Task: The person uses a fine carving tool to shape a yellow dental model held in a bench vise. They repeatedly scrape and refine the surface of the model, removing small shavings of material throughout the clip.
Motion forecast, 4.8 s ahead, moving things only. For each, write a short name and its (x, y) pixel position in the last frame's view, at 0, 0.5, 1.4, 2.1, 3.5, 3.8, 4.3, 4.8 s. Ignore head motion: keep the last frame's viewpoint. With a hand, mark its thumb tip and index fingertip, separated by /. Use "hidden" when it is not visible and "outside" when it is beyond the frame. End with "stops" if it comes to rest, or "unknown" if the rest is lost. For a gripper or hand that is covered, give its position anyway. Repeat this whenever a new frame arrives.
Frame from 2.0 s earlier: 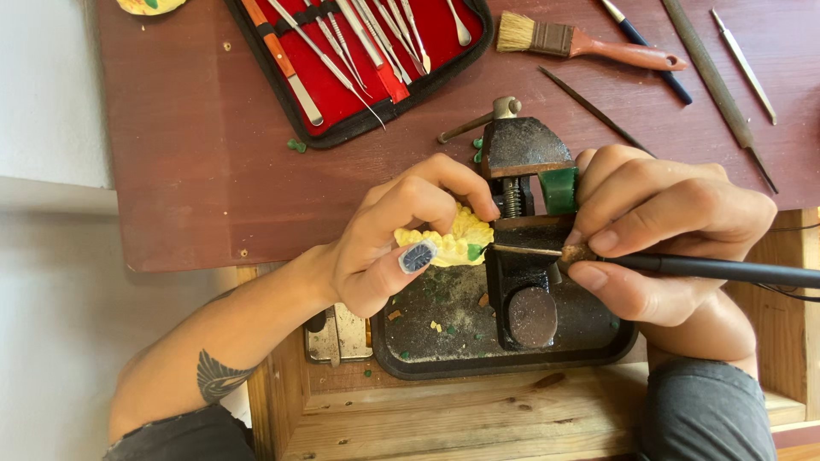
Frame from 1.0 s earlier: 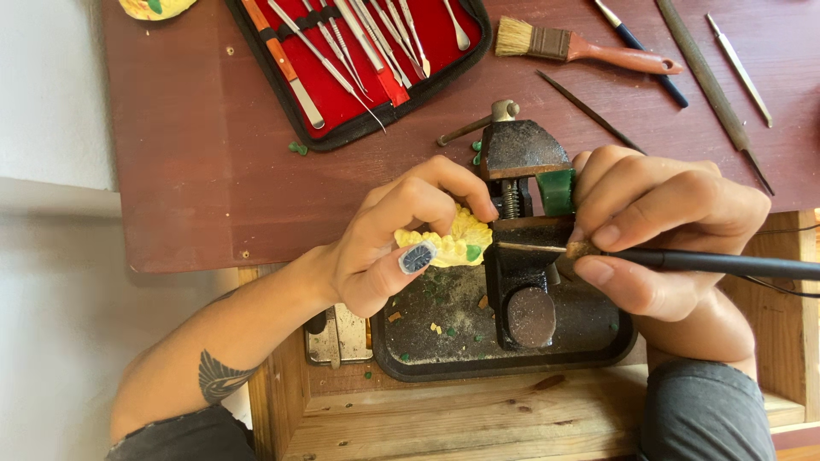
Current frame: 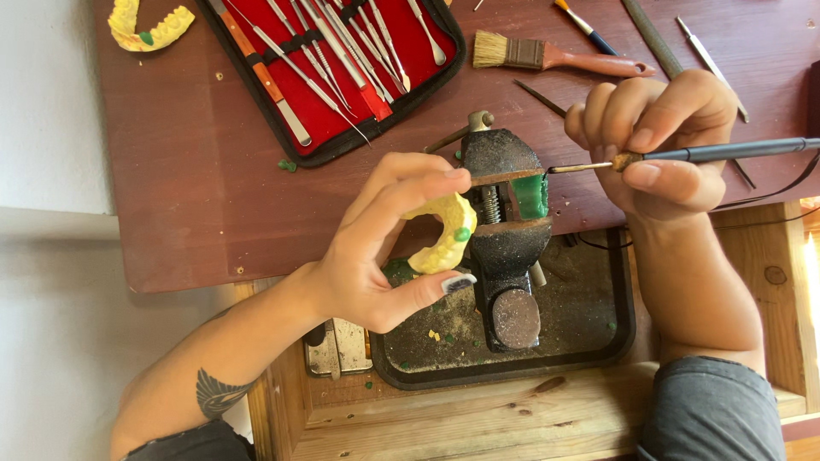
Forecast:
yellow dental model with green wax: (454, 230) (461, 235) (465, 238) (465, 238) (470, 239) stops
left hand: (451, 274)/(458, 181) (472, 285)/(473, 202) (478, 300)/(465, 205) (465, 279)/(469, 214) (480, 291)/(458, 225) stops

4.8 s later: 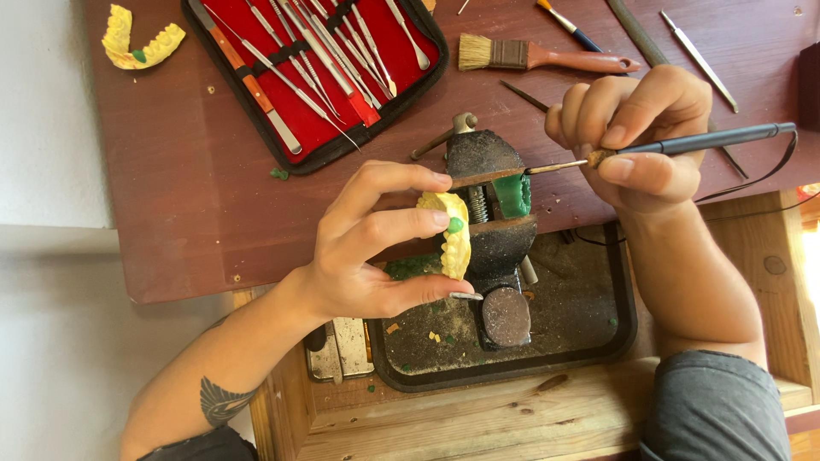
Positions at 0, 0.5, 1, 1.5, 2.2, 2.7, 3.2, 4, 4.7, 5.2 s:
yellow dental model with green wax: (456, 237) (456, 237) (455, 238) (452, 235) (450, 236) (443, 236) (421, 232) (383, 221) (417, 241) (416, 243)
dark-handled electric wax carving pen: (664, 147) (662, 148) (664, 148) (660, 189) (612, 231) (616, 226) (611, 216) (611, 210) (603, 237) (601, 241)
left hand: (468, 291)/(440, 223) (467, 292)/(441, 222) (466, 293)/(440, 223) (464, 289)/(439, 221) (460, 285)/(438, 220) (442, 270)/(438, 218) (388, 259)/(438, 216) (356, 220)/(381, 193) (398, 248)/(417, 224) (398, 248)/(418, 223)
right hand: (610, 172)/(620, 143) (610, 172)/(620, 143) (609, 173)/(621, 143) (608, 213)/(623, 181) (538, 237)/(564, 218) (556, 242)/(577, 216) (551, 235)/(567, 207) (558, 238)/(572, 203) (540, 253)/(559, 233) (535, 256)/(556, 234)

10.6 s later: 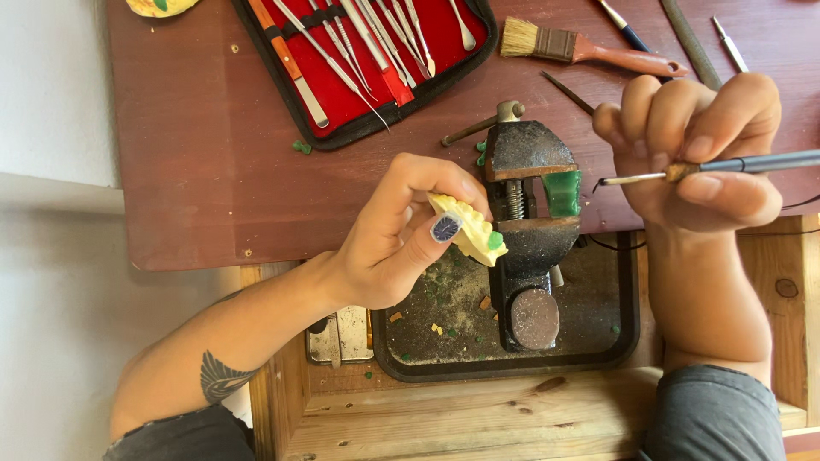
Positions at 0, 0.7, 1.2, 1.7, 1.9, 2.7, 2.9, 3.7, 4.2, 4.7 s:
yellow dental model with green wax: (473, 230) (487, 236) (482, 231) (483, 229) (480, 220) (486, 220) (485, 220) (490, 221) stops
left hand: (442, 227)/(465, 199) (463, 238)/(493, 190) (493, 280)/(494, 182) (493, 274)/(493, 171) (487, 267)/(475, 148) (486, 265)/(498, 166) (486, 262)/(489, 156) (487, 265)/(489, 163) (490, 264)/(498, 184) (487, 264)/(497, 183)
right hand: (689, 189)/(703, 150) (672, 179)/(687, 147) stops

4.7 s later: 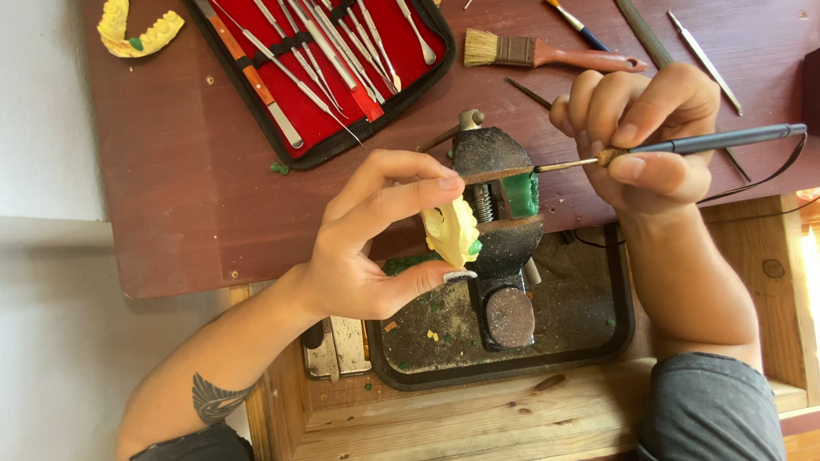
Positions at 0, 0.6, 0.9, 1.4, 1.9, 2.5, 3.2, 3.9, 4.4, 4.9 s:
dark-handled electric wax carving pen: (671, 147) (676, 148) (678, 147) (678, 147) (697, 187) (633, 249) (627, 247) stops
left hand: (451, 267)/(451, 190) (455, 267)/(452, 190) (458, 268)/(452, 190) (459, 267)/(451, 194) (465, 269)/(451, 207) (464, 264)/(453, 212) stops
right hand: (618, 172)/(631, 142) (620, 174)/(633, 143) (623, 173)/(636, 142) (621, 173)/(634, 143) (631, 214)/(653, 183) (576, 269)/(588, 245) (560, 264)/(580, 246) (565, 259)/(585, 240) stops

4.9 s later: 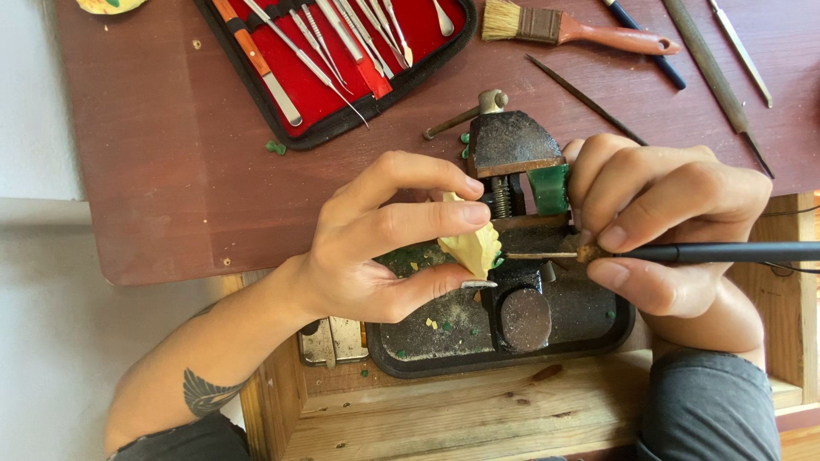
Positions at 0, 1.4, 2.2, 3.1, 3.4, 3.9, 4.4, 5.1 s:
yellow dental model with green wax: (471, 245) (472, 244) (472, 244) (471, 244) (471, 244) (460, 262) (464, 274) (464, 275)
dark-handled electric wax carving pen: (669, 252) (672, 256) (673, 253) (675, 255) (677, 250) (680, 261) (665, 272) (666, 271)
left hand: (481, 266)/(474, 216) (482, 266)/(475, 216) (479, 268)/(474, 216) (482, 269)/(475, 216) (482, 268)/(474, 214) (474, 280)/(445, 257) (446, 273)/(446, 273) (448, 270)/(446, 273)
right hand: (596, 266)/(612, 247) (595, 268)/(614, 250) (597, 267)/(614, 247) (602, 269)/(616, 249) (604, 266)/(616, 246) (608, 276)/(621, 250) (581, 285)/(604, 267) (582, 284)/(604, 266)

